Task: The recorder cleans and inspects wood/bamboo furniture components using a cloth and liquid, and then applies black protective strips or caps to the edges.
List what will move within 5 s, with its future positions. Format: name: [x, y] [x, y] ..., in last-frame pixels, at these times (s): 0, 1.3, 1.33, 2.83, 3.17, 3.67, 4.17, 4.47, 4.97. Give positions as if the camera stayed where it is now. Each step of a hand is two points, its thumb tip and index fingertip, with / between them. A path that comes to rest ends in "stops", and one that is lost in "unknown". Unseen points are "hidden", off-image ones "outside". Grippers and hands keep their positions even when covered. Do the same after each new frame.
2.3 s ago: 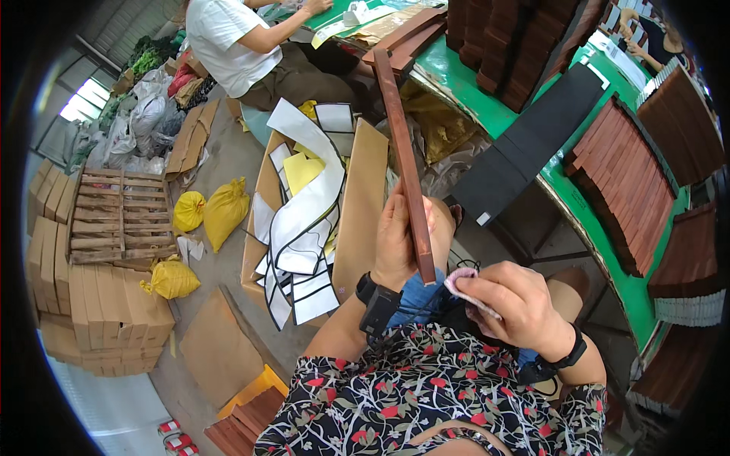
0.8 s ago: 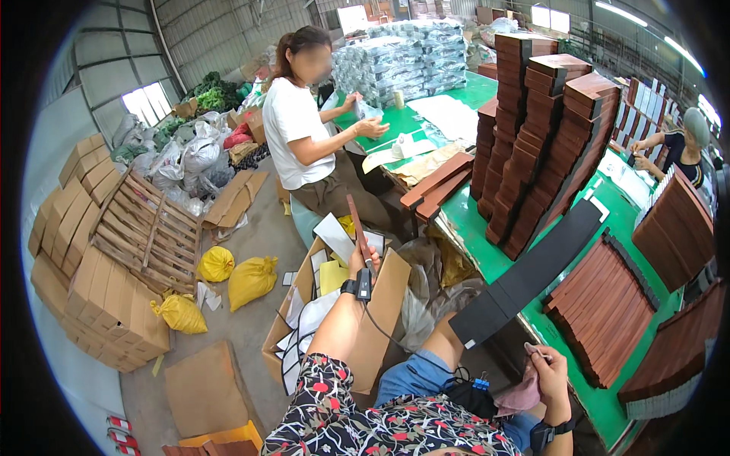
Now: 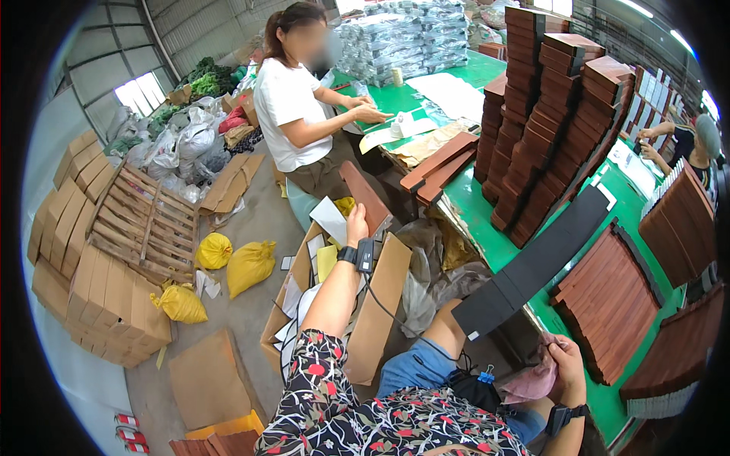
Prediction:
reddish-brown wooden slat: [365, 196] [430, 146] stops
pink cloth: [529, 380] [538, 371] [538, 372] [541, 451] outside outside hidden hidden hidden
left hand: [361, 202]/[370, 200] [393, 140]/[391, 135] [392, 143]/[391, 139] [491, 374]/[504, 359] [497, 376]/[507, 359] [502, 376]/[514, 361] [511, 375]/[521, 360] [543, 367]/[552, 354] [560, 330]/[585, 298]
right hand: [551, 345]/[547, 339] [564, 352]/[553, 347] [564, 351]/[553, 346] outside outside [606, 455]/[612, 453] [669, 399]/[671, 386] [648, 405]/[646, 398] [654, 414]/[653, 409]

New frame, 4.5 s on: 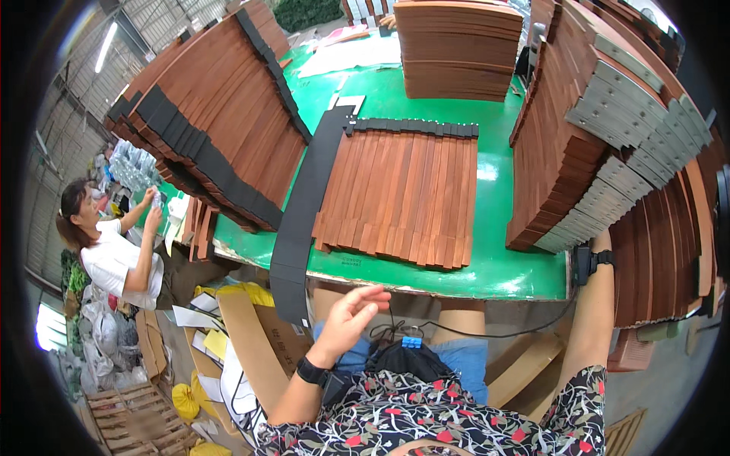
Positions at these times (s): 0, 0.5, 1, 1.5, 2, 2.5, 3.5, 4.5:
long black adhesive foam sheet: [301, 211] [301, 211] [301, 211] [301, 211] [301, 211] [316, 227] [407, 134] [392, 148]
long black adhesive foam sheet: hidden hidden hidden hidden hidden hidden [299, 187] [311, 172]
left hand: [375, 307]/[380, 286] [363, 263]/[352, 220] [426, 269]/[430, 228] [434, 254]/[438, 218] [283, 279]/[263, 256] [289, 306]/[293, 301] [286, 271]/[283, 259] [320, 230]/[303, 200]
right hand: [593, 205]/[585, 201] [606, 210]/[601, 206] [453, 280]/[468, 238] [454, 256]/[455, 221] [398, 289]/[388, 261] [326, 316]/[323, 305] [410, 189]/[392, 174] [420, 199]/[426, 205]

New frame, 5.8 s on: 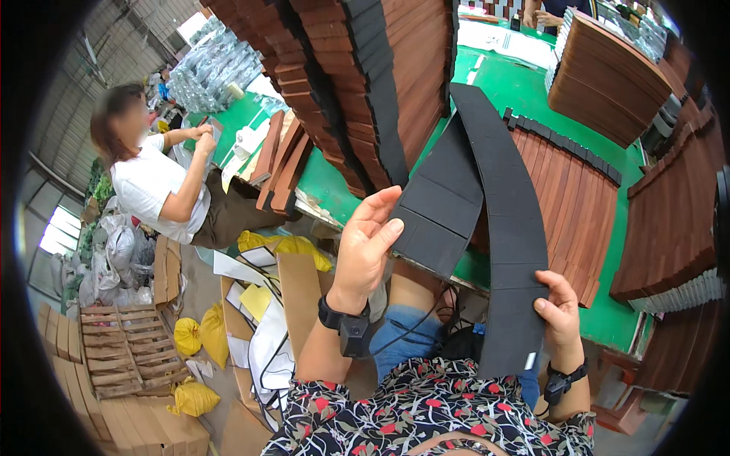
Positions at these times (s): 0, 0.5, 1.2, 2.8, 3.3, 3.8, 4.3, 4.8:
long black adhesive foam sheet: [511, 211] [470, 212] [451, 179] [464, 182] stops
long black adhesive foam sheet: [443, 199] [389, 327] [315, 372] [423, 394] [460, 388] [509, 377] [528, 365] [525, 364]
small black foam pad: hidden hidden hidden [489, 338] [561, 343] [590, 311] [590, 305] [587, 298]
left hand: [399, 225]/[395, 188] [304, 379]/[280, 360] [221, 398]/[194, 384] [460, 319]/[476, 280] [472, 323]/[481, 301] [533, 359]/[543, 342] [540, 358]/[551, 347] [538, 352]/[548, 346]
right hand: [536, 305]/[536, 273] [472, 294]/[468, 272] [397, 272]/[391, 246] [475, 355]/[506, 327] [536, 358]/[578, 325] [578, 322]/[605, 290] [576, 320]/[597, 287] [580, 315]/[597, 282]

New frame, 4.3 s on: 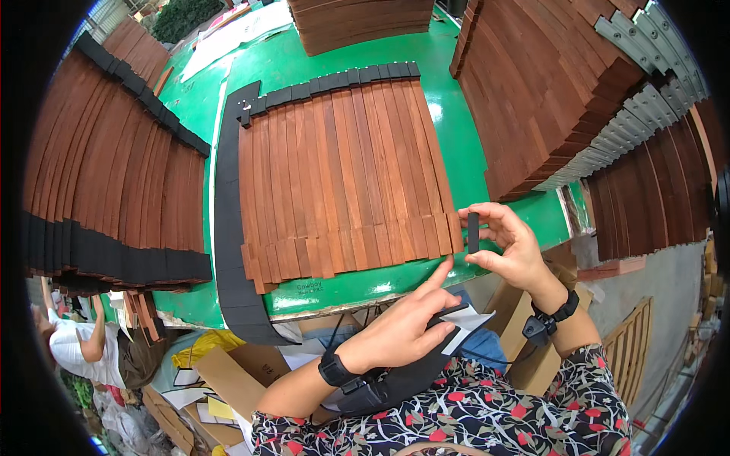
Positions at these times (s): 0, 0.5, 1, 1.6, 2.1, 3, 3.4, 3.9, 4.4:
long black adhesive foam sheet: [413, 372] [412, 371] [411, 372] [409, 374] [408, 374] [390, 353] [369, 368] [382, 370] [422, 364]
small black foam pad: [473, 233] [461, 230] [460, 229] [461, 229] [460, 229] [454, 230] stops
small black foam pad: hidden hidden hidden hidden hidden hidden [408, 337] [418, 318] [484, 251]
left hand: [448, 328]/[457, 306] [445, 319]/[452, 306] [447, 320]/[451, 310] [447, 322]/[453, 310] [449, 322]/[453, 311] [404, 301]/[405, 288] [353, 309]/[353, 298] [370, 311]/[370, 295] [435, 321]/[433, 309]
right hand: [466, 261]/[468, 208] [467, 252]/[461, 205] [468, 253]/[461, 204] [470, 253]/[461, 203] [473, 252]/[464, 206] [458, 286]/[460, 261] [405, 357]/[406, 320] [419, 352]/[435, 308] [465, 286]/[479, 230]

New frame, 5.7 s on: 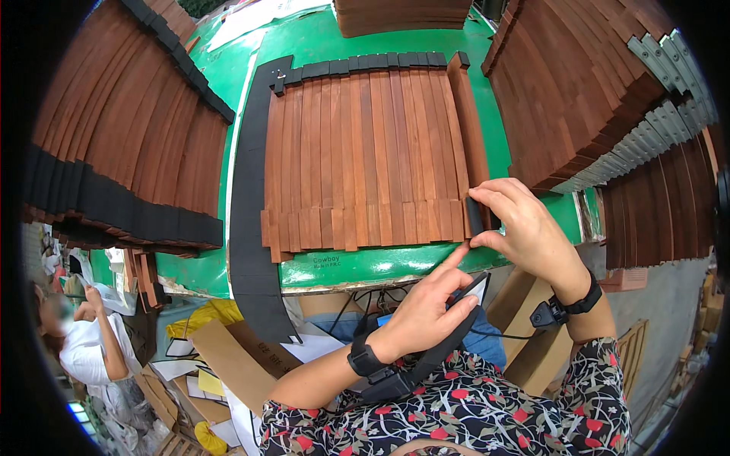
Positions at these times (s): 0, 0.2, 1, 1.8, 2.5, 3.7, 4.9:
long black adhesive foam sheet: [439, 348] [442, 348] [441, 349] [442, 348] [442, 344] [389, 329] [432, 345]
small black foam pad: hidden hidden hidden hidden hidden [404, 302] [461, 221]
left hand: [474, 301]/[468, 290] [474, 301]/[468, 289] [472, 301]/[467, 290] [474, 302]/[468, 290] [475, 293]/[470, 283] [375, 265]/[380, 256] [462, 298]/[454, 290]
right hand: [481, 241]/[480, 192] [481, 243]/[477, 192] [481, 241]/[477, 194] [483, 241]/[479, 197] [481, 237]/[473, 190] [419, 315]/[413, 274] [458, 248]/[465, 194]

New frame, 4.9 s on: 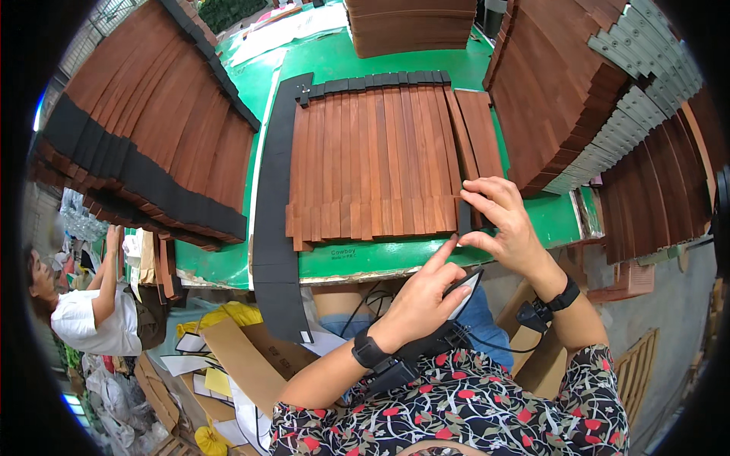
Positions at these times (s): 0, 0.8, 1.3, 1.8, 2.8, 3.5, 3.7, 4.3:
long black adhesive foam sheet: [439, 336] [441, 332] [443, 333] [444, 334] [443, 336] [440, 335] [438, 338] [401, 310]
left hand: [467, 290]/[460, 283] [470, 296]/[463, 288] [471, 296]/[464, 288] [470, 296]/[464, 286] [472, 296]/[464, 287] [470, 291]/[462, 283] [470, 290]/[461, 284] [405, 254]/[406, 249]
right hand: [462, 243]/[467, 192] [468, 242]/[467, 191] [467, 239]/[467, 191] [468, 238]/[467, 192] [471, 234]/[467, 195] [468, 232]/[461, 189] [467, 232]/[462, 188] [479, 225]/[467, 196]

